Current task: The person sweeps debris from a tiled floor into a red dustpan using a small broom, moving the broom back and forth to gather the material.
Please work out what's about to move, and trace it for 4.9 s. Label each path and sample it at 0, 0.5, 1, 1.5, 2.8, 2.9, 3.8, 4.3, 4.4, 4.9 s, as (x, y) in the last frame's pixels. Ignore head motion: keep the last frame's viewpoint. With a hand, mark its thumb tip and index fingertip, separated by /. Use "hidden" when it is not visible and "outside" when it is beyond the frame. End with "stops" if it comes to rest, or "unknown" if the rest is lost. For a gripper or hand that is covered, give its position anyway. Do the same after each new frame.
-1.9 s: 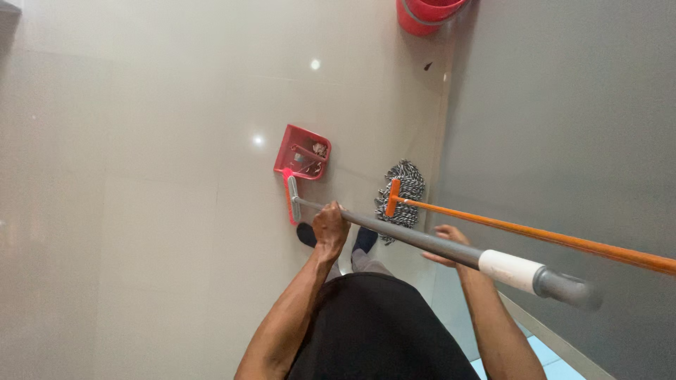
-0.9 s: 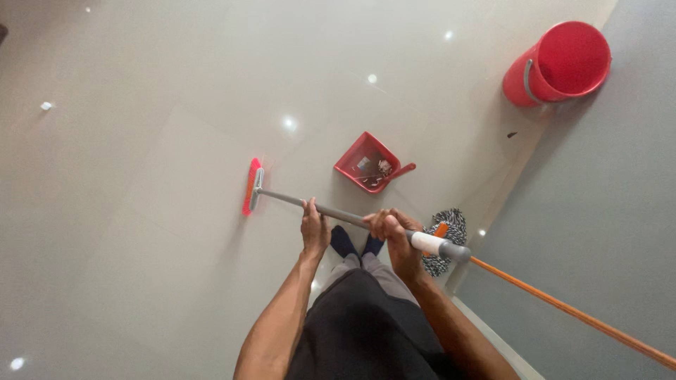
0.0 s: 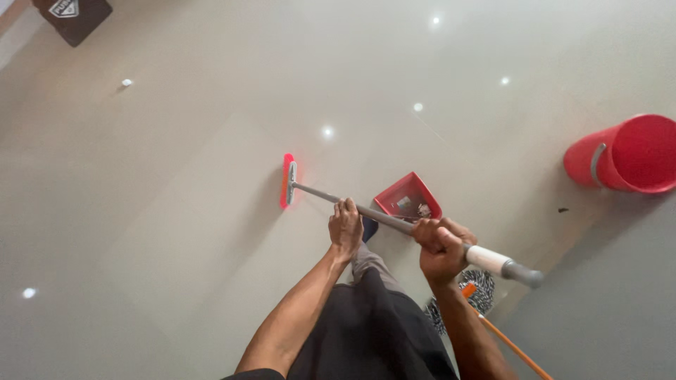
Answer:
broom with grey handle and pink bristles: (368, 212) (390, 214) (308, 211) (394, 214) (317, 196) (318, 194) (315, 177) (398, 189) (405, 190) (331, 154)
left hand: (359, 211)/(350, 202) (395, 223)/(385, 211) (303, 214)/(298, 204) (404, 220)/(391, 205) (307, 198)/(299, 188) (310, 195)/(302, 183) (298, 178)/(295, 164) (399, 194)/(392, 177) (402, 197)/(395, 187) (321, 148)/(313, 134)
right hand: (446, 232)/(448, 246) (465, 251)/(475, 266) (354, 219)/(361, 227) (450, 275)/(461, 292) (377, 214)/(378, 224) (370, 216)/(370, 227) (370, 196)/(369, 208) (435, 226)/(444, 244) (460, 238)/(470, 257) (374, 203)/(379, 215)

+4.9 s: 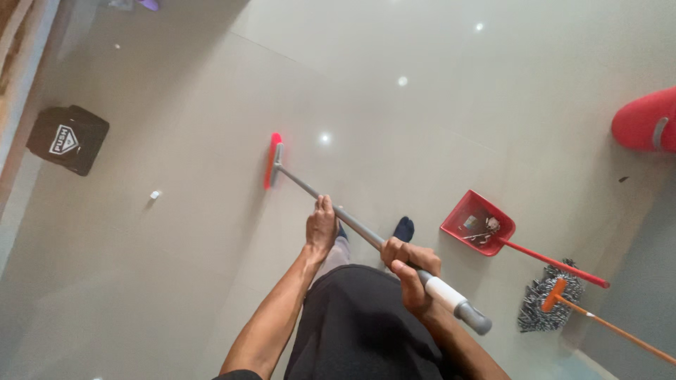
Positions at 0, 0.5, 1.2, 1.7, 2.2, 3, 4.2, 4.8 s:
broom with grey handle and pink bristles: (344, 216) (418, 225) (331, 215) (396, 210) (355, 188) (330, 187) (416, 227) (334, 204)
left hand: (335, 206)/(324, 195) (415, 222)/(406, 205) (321, 213)/(317, 195) (385, 204)/(381, 196) (357, 180)/(341, 166) (330, 179)/(311, 166) (412, 224)/(401, 216) (319, 210)/(326, 198)
right hand: (397, 265)/(406, 274) (519, 301)/(534, 312) (394, 246)/(390, 264) (522, 268)/(520, 280) (398, 212)/(385, 216) (361, 204)/(351, 225) (476, 282)/(470, 285) (394, 184)/(397, 195)

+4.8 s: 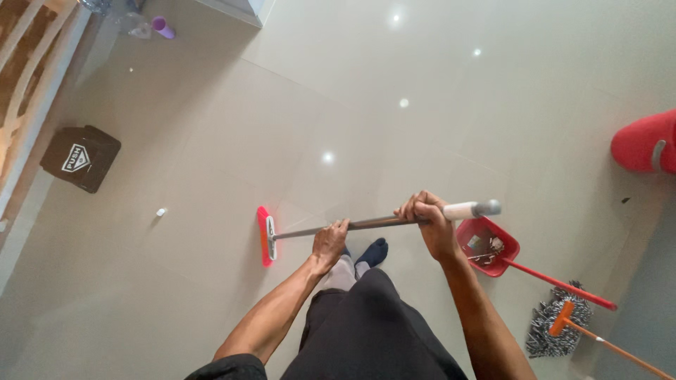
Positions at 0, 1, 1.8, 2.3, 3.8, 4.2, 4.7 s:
broom with grey handle and pink bristles: (357, 225) (450, 233) (351, 207) (390, 245) (408, 269) (418, 235) (438, 217)
left hand: (340, 232)/(346, 221) (430, 233)/(434, 225) (325, 203)/(321, 204) (361, 175)/(371, 188) (419, 225)/(416, 255) (449, 298)/(428, 297) (376, 234)/(381, 248)
right hand: (419, 205)/(422, 216) (600, 247)/(593, 271) (350, 226)/(365, 195) (395, 264)/(400, 273) (396, 271)/(404, 265) (408, 208)/(407, 210) (437, 205)/(450, 207)

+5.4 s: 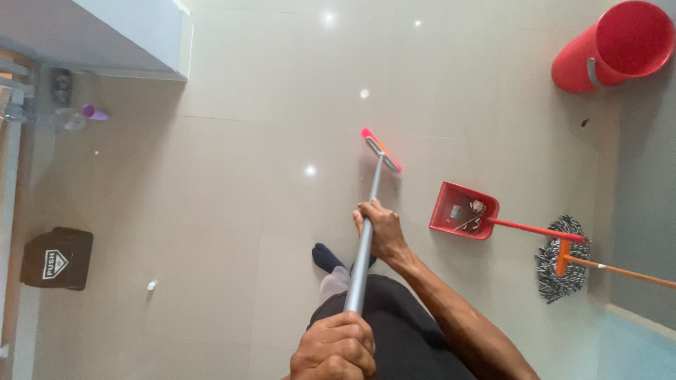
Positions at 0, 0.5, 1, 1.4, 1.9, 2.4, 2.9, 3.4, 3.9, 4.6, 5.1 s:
broom with grey handle and pink bristles: (365, 241) (387, 204) (445, 218) (439, 219) (397, 193) (435, 223) (308, 229) (363, 228) (372, 207) (354, 204) (326, 214)
left hand: (377, 365)/(358, 375) (420, 277)/(400, 272) (446, 212)/(446, 196) (428, 210)/(430, 197) (389, 188)/(385, 178) (426, 212)/(419, 203) (292, 231)/(282, 219) (356, 227)/(346, 213) (360, 206)/(349, 203) (350, 198)/(340, 199) (320, 214)/(313, 214)
right hand: (354, 211)/(358, 212) (373, 188)/(382, 180) (446, 339)/(497, 269) (499, 310)/(492, 327) (468, 242)/(462, 257) (594, 324)/(585, 325) (409, 241)/(405, 242) (461, 255)/(473, 264) (557, 234)/(548, 251) (438, 207)/(446, 235) (489, 200)/(460, 227)

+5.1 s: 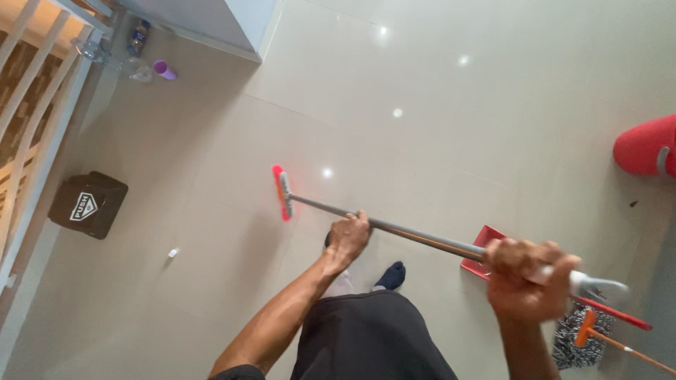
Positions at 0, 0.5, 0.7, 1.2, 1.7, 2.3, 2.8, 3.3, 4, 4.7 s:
broom with grey handle and pink bristles: (380, 225) (395, 233) (447, 243) (341, 228) (427, 231) (349, 230) (308, 225) (375, 233) (249, 211) (267, 209)
left hand: (364, 222)/(357, 219) (377, 228)/(374, 222) (435, 237)/(429, 232) (322, 228)/(317, 218) (411, 223)/(408, 220) (339, 226)/(335, 229) (303, 224)/(301, 218) (378, 231)/(373, 221) (248, 208)/(254, 211) (261, 216)/(259, 206)
right hand: (574, 263)/(531, 280) (513, 293)/(510, 317) (586, 333)/(577, 369) (461, 231)/(461, 244) (561, 272)/(567, 294) (507, 241)/(505, 262) (370, 230)/(379, 258) (512, 305)/(498, 332) (295, 207)/(296, 227) (338, 216)/(342, 228)

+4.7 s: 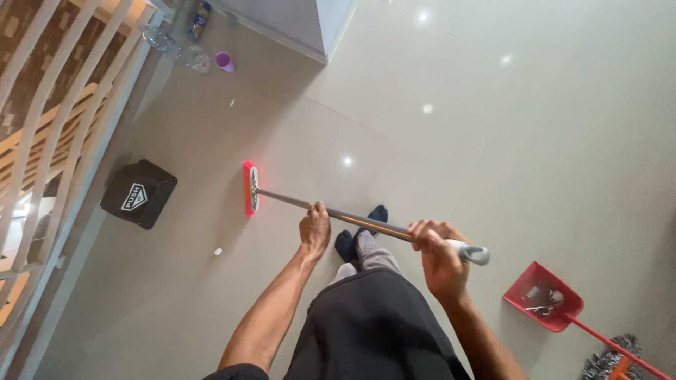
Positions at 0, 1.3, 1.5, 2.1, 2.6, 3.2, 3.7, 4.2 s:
broom with grey handle and pink bristles: (338, 214) (420, 228) (456, 249) (301, 184) (383, 208) (314, 171) (415, 212) (362, 154)
left hand: (319, 215)/(317, 204) (402, 223)/(396, 205) (440, 238)/(436, 224) (285, 178)/(282, 167) (376, 209)/(371, 196) (294, 167)/(293, 160) (401, 212)/(397, 206) (344, 152)/(345, 133)
right hand: (438, 241)/(441, 254) (569, 311)/(527, 321) (620, 376)/(582, 374) (395, 225)/(374, 229) (493, 295)/(460, 322) (397, 208)/(371, 226) (539, 301)/(505, 325) (439, 214)/(418, 226)

